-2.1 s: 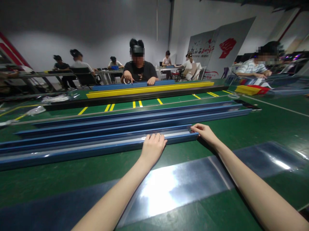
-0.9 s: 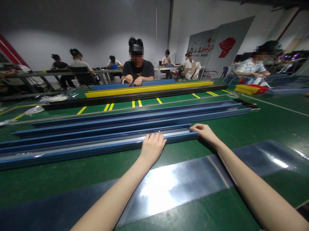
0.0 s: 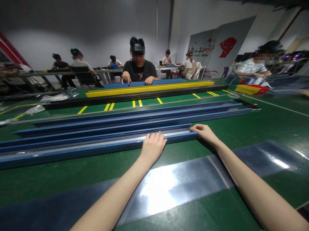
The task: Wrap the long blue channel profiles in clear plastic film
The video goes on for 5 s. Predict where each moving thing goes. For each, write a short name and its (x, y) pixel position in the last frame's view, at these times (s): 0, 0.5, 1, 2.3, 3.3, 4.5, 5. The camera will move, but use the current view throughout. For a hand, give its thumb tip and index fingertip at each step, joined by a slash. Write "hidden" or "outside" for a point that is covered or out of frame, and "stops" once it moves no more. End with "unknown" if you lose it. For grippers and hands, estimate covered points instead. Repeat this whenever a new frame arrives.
left hand: (165, 140)/(161, 140) (165, 139)/(161, 140) (165, 140)/(161, 140) (165, 141)/(168, 135) (164, 140)/(170, 133) (163, 140)/(163, 138) (163, 140)/(163, 139)

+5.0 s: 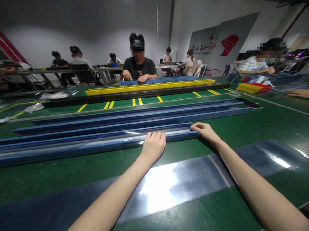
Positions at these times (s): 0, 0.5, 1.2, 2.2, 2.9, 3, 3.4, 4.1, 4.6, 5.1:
clear plastic film sleeve: (116, 137) (116, 138) (117, 138) (116, 136) (115, 137) (116, 137) (119, 134) (102, 133) stops
left hand: (164, 138)/(163, 137) (164, 138)/(164, 136) (164, 139)/(164, 137) (164, 138)/(170, 132) (164, 140)/(167, 130) (164, 140)/(167, 130) (156, 136)/(161, 127) (155, 140)/(142, 129) (164, 140)/(166, 131) (164, 138)/(166, 133)
right hand: (190, 127)/(192, 130) (191, 128)/(192, 131) (191, 129)/(192, 131) (194, 125)/(195, 127) (198, 120)/(200, 123) (199, 120)/(201, 122) (204, 118)/(206, 121) (192, 123)/(193, 127) stops

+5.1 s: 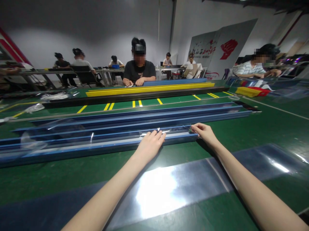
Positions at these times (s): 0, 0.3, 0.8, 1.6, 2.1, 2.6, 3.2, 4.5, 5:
left hand: (163, 140)/(165, 135) (162, 140)/(163, 136) (163, 140)/(162, 140) (164, 140)/(164, 139) (167, 143)/(164, 138) (167, 143)/(163, 140) (167, 142)/(163, 140) (166, 140)/(160, 139) (165, 140)/(158, 140)

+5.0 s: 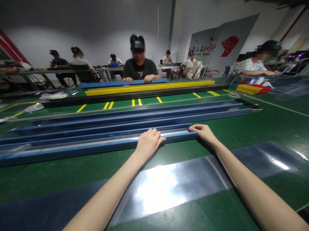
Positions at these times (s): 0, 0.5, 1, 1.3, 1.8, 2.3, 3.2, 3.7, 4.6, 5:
long blue channel profile: (101, 146) (101, 146) (101, 145) (101, 146) (100, 146) (101, 145) (105, 143) (109, 143) (111, 143) (112, 143)
clear plastic film sleeve: (99, 139) (99, 139) (98, 140) (99, 140) (98, 140) (97, 139) (104, 137) stops
right hand: (190, 129)/(189, 131) (192, 127)/(190, 129) (192, 127)/(190, 129) (192, 127)/(190, 129) (181, 131)/(184, 135) (175, 137)/(177, 139) (194, 133)/(195, 134) (181, 136)/(187, 135) (177, 138)/(177, 132) (177, 138)/(177, 132)

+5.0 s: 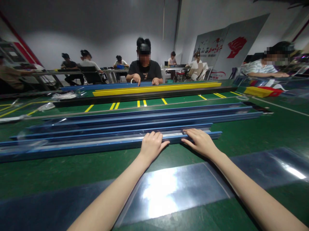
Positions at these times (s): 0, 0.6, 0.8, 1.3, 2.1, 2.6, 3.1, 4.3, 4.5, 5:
long blue channel profile: (118, 143) (119, 144) (119, 144) (119, 144) (119, 143) (118, 143) (118, 143) (124, 141) (127, 142) (127, 141)
right hand: (183, 140)/(183, 135) (183, 140)/(182, 134) (183, 140)/(182, 134) (183, 140)/(183, 133) (183, 139)/(184, 134) (183, 140)/(179, 138) (178, 139)/(178, 139) (194, 135)/(194, 136) (197, 135)/(196, 136) (183, 139)/(186, 137)

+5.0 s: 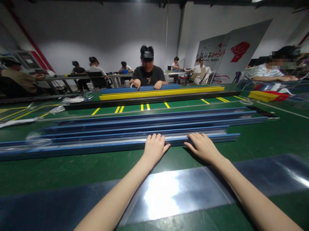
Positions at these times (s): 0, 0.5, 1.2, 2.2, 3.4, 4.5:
left hand: (169, 144)/(162, 142) (160, 145)/(159, 141) (157, 146)/(152, 141) stops
right hand: (186, 143)/(188, 141) (184, 141)/(186, 140) (174, 142)/(181, 141) (174, 142)/(176, 136) stops

